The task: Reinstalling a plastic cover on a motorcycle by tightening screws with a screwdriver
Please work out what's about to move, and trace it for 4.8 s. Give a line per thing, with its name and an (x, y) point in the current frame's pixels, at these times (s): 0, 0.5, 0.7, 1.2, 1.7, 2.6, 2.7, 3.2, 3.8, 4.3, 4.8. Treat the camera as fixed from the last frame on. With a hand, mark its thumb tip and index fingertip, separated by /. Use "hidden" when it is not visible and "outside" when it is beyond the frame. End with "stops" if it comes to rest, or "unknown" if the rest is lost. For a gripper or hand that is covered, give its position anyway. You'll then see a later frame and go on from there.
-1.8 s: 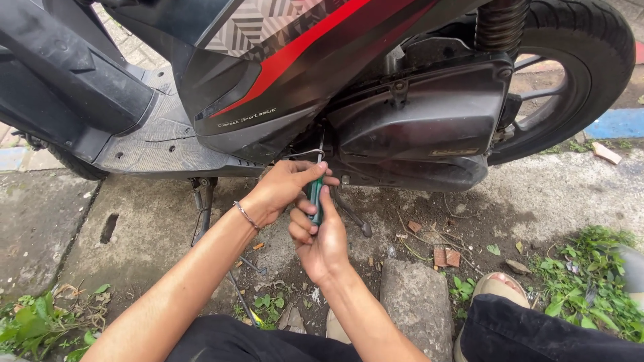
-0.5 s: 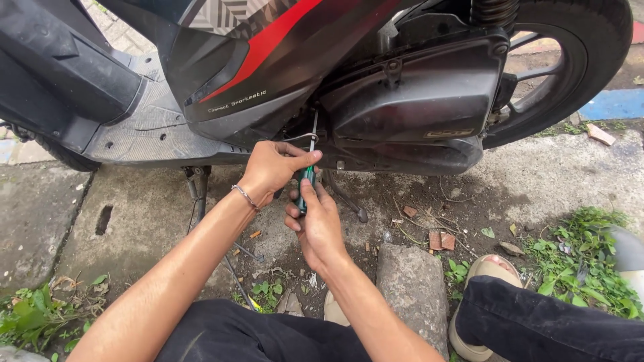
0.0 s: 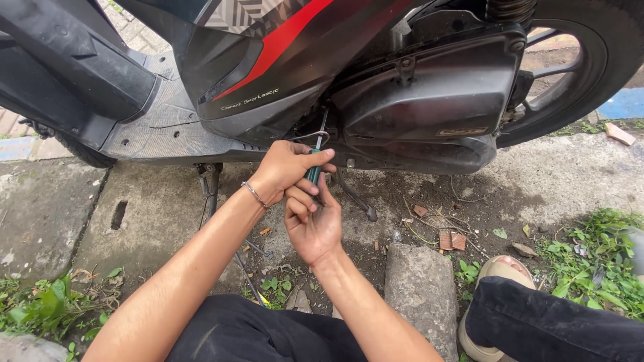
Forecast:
right hand: (320, 172)/(315, 184) (325, 168)/(312, 180) (326, 168)/(324, 181) (324, 168)/(310, 180) (314, 170)/(307, 180) (302, 179)/(298, 185) (305, 179)/(301, 186) (327, 162)/(322, 177) (423, 113)/(409, 126) (332, 179)/(308, 190) (419, 131)/(410, 144)

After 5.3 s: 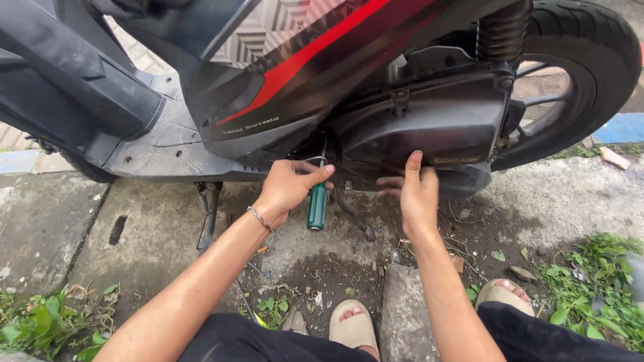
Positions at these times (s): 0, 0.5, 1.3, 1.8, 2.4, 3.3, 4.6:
left hand: (334, 166)/(327, 175) (332, 168)/(324, 176) (329, 177)/(327, 179) (328, 172)/(326, 176) (331, 174)/(326, 176) (489, 150)/(496, 114) (480, 176)/(490, 137)
right hand: (420, 151)/(400, 164) (320, 190)/(306, 203) (313, 185)/(305, 193) (325, 176)/(312, 197) (303, 189)/(303, 201) (301, 181)/(307, 195) (312, 191)/(316, 206)

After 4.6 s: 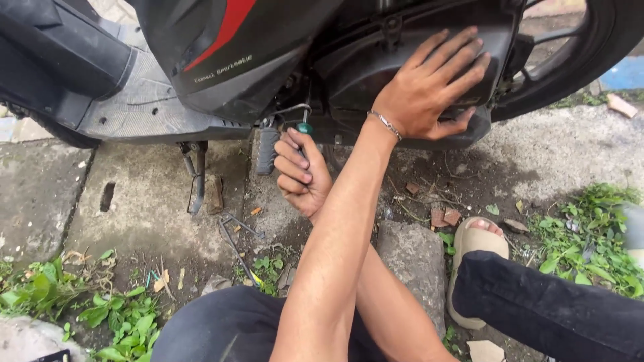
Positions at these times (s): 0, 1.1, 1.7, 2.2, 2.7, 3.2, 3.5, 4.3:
green-handled screwdriver: (304, 131) hidden (484, 153) (501, 127) (485, 138) (483, 150) (480, 151) (468, 157)
left hand: (474, 108)/(488, 60) (441, 183)/(429, 169) (361, 196)/(343, 198) (351, 214)/(349, 208) (346, 207)/(348, 210) (335, 203)/(334, 201) (347, 200)/(339, 198) (399, 211)/(404, 203)

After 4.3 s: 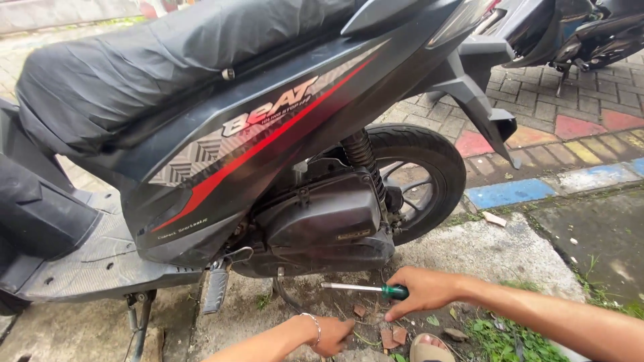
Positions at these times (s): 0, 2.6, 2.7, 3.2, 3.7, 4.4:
green-handled screwdriver: (370, 289) hidden hidden (380, 257) (382, 248) (373, 252)
left hand: (338, 346)/(343, 338) (341, 266)/(331, 261) (325, 250)/(315, 240) (323, 227)/(320, 220) (334, 256)/(336, 253) (336, 238)/(325, 232)
right hand: (388, 322)/(407, 307) (318, 253)/(318, 253) (342, 244)/(342, 239) (360, 262)/(364, 262) (360, 250)/(360, 256) (347, 260)/(349, 259)

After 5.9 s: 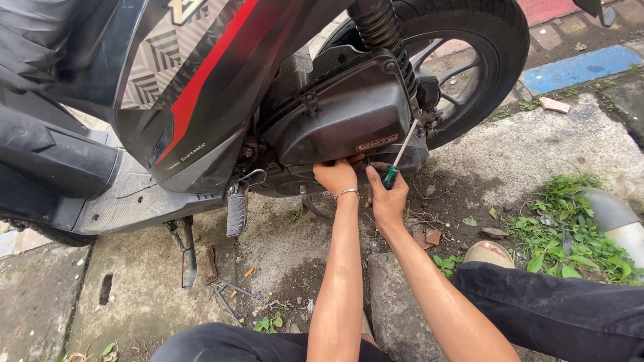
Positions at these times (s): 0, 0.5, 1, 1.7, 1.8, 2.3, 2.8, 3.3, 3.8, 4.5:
green-handled screwdriver: (399, 158) (392, 162) (367, 154) (338, 156) (337, 155) (336, 155) (342, 155) (357, 152) (368, 152) (373, 149)
left hand: (350, 147)/(343, 144) (334, 152)/(329, 152) (328, 155)/(335, 157) (328, 154)/(338, 160) (328, 154)/(339, 160) (329, 160)/(332, 164) (328, 162)/(334, 167) (333, 163)/(340, 163) (340, 160)/(336, 151) (339, 157)/(339, 154)
right hand: (370, 168)/(372, 166) (359, 168)/(363, 165) (342, 161)/(344, 163) (345, 165)/(346, 152) (344, 164)/(346, 151) (341, 166)/(345, 163) (341, 160)/(345, 147) (346, 158)/(350, 149) (350, 159)/(358, 151) (350, 158)/(353, 154)

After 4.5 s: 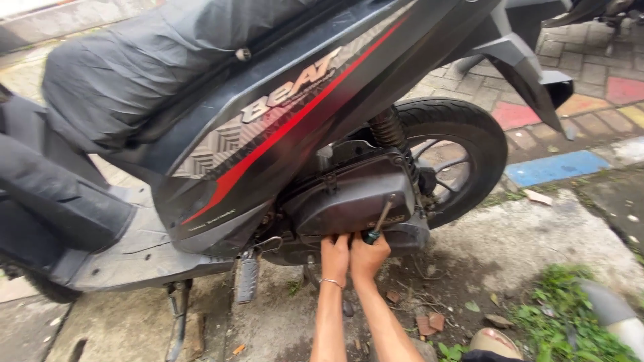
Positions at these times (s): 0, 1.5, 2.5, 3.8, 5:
green-handled screwdriver: (379, 221) (383, 226) (369, 224) (357, 226) (379, 222)
left hand: (350, 226)/(349, 224) (346, 219)/(351, 231) (341, 227)/(345, 231) (341, 231)/(337, 245) (348, 226)/(352, 235)
right hand: (358, 228)/(361, 225) (359, 235)/(361, 233) (354, 232)/(355, 237) (350, 231)/(352, 233) (355, 228)/(356, 241)

